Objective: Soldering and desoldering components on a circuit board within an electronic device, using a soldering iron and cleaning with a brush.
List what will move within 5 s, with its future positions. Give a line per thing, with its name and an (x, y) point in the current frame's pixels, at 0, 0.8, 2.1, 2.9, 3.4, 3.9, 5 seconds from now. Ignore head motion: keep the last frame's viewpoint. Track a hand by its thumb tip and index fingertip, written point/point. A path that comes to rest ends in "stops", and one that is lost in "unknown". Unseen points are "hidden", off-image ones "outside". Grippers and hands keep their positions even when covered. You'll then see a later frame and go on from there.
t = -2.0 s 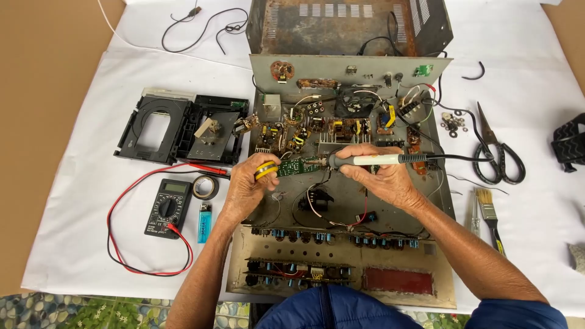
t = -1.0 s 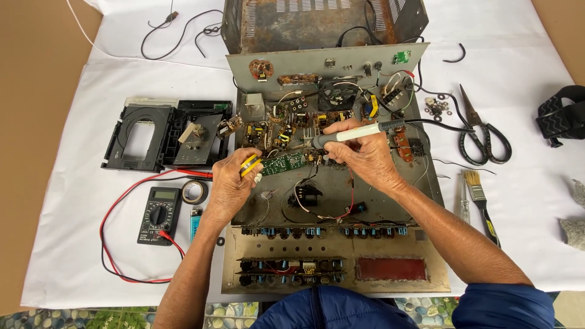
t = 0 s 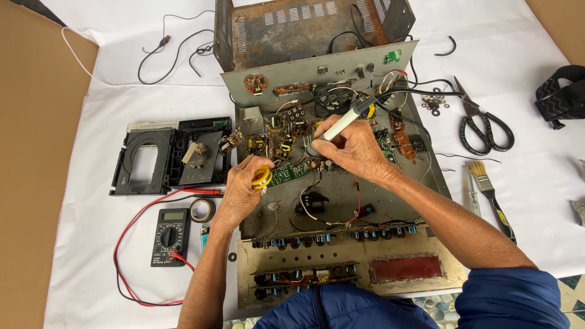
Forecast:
white and grey soldering iron: (334, 132) (317, 131) (321, 131) (323, 128) (325, 126) (326, 125) (343, 114)
left hand: (265, 174)/(273, 164) (266, 175)/(273, 170) (269, 176)/(267, 176) (270, 178)/(269, 173) stops
right hand: (316, 144)/(316, 138) (302, 140)/(306, 138) (303, 139)/(306, 136) (304, 135)/(308, 134) (308, 134)/(306, 125) (310, 131)/(313, 134) (335, 120)/(326, 108)

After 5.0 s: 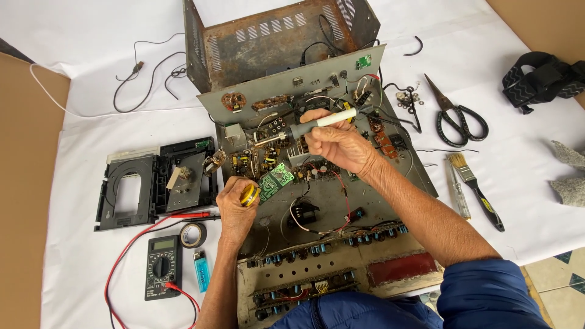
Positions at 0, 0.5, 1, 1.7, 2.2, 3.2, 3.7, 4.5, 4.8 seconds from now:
white and grey soldering iron: (320, 123) (317, 129) (316, 128) (313, 138) (310, 139) (312, 139) (309, 141) stops
yellow solder wire spool: (249, 196) (250, 195) (249, 195) (250, 195) (249, 194) (245, 184) stops
right hand: (313, 130)/(302, 119) (306, 132)/(299, 125) (309, 129)/(299, 125) (297, 146)/(300, 144) (294, 144)/(298, 143) (295, 142)/(301, 140) (291, 146)/(296, 143) stops

